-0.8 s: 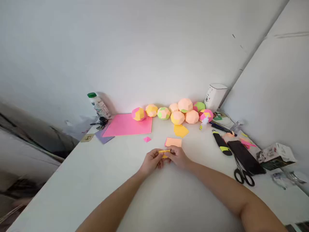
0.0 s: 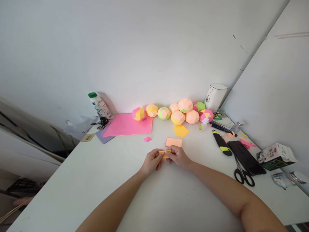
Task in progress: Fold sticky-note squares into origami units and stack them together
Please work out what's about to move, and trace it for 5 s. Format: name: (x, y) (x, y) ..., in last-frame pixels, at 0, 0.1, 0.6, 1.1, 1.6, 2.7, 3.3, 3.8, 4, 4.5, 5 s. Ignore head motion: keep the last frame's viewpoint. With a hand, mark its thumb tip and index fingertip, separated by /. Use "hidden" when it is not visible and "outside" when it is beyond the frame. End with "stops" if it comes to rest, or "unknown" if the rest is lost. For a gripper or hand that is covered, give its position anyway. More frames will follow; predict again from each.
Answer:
yellow sticky-note square: (165, 154) (165, 154) (165, 154) (165, 154) (166, 153) (160, 149) (165, 152) (165, 151) (165, 151) (165, 152) (164, 155)
left hand: (165, 152)/(165, 154) (165, 152)/(165, 154) (164, 152)/(165, 154) (164, 152)/(164, 153) (164, 153)/(164, 154) (160, 151)/(156, 157) (164, 156)/(161, 159) (159, 149)/(161, 153) (160, 149)/(161, 154) (161, 150)/(162, 153) (164, 154)/(163, 150)

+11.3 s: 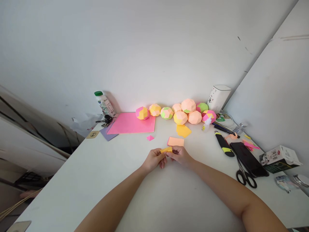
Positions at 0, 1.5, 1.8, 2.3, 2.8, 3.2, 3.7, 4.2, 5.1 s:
left hand: (167, 152)/(165, 157) (168, 152)/(166, 156) (168, 154)/(166, 157) (165, 151)/(162, 155) (166, 152)/(163, 156) (168, 152)/(159, 150) (165, 150)/(160, 151) (169, 154)/(169, 154) (166, 154)/(167, 147)
right hand: (167, 154)/(166, 154) (168, 152)/(168, 155) (169, 156)/(167, 157) (172, 151)/(174, 152) (170, 152)/(170, 155) (169, 154)/(168, 155) (172, 153)/(171, 148) (171, 152)/(170, 152) (169, 154)/(172, 156)

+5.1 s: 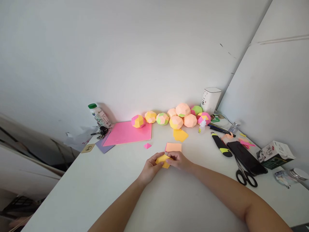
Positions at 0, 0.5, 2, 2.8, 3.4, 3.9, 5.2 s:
left hand: (164, 161)/(165, 153) (165, 160)/(167, 156) (165, 160)/(168, 159) (165, 159)/(165, 159) (164, 158)/(163, 158) stops
right hand: (167, 161)/(170, 163) (166, 158)/(167, 160) (167, 156)/(167, 159) (166, 157)/(164, 158) (166, 159)/(164, 160) (166, 158)/(165, 161) (167, 159)/(169, 161)

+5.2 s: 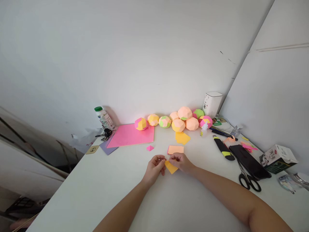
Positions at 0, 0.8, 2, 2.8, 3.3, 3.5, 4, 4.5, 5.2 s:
yellow sticky-note square: (171, 167) (167, 164) stops
left hand: (165, 160)/(165, 160) (163, 159)/(161, 162) (162, 157)/(160, 157) (165, 161)/(164, 157) (165, 162)/(165, 155) (165, 161)/(166, 155) (167, 162)/(170, 161) (167, 163)/(169, 164) (167, 162)/(169, 166)
right hand: (169, 161)/(171, 163) (172, 157)/(173, 157) (169, 162)/(167, 154) (168, 161)/(172, 167) (169, 160)/(173, 167) (169, 160)/(173, 167) (169, 160)/(169, 157) (169, 159)/(169, 160) (169, 158)/(171, 160)

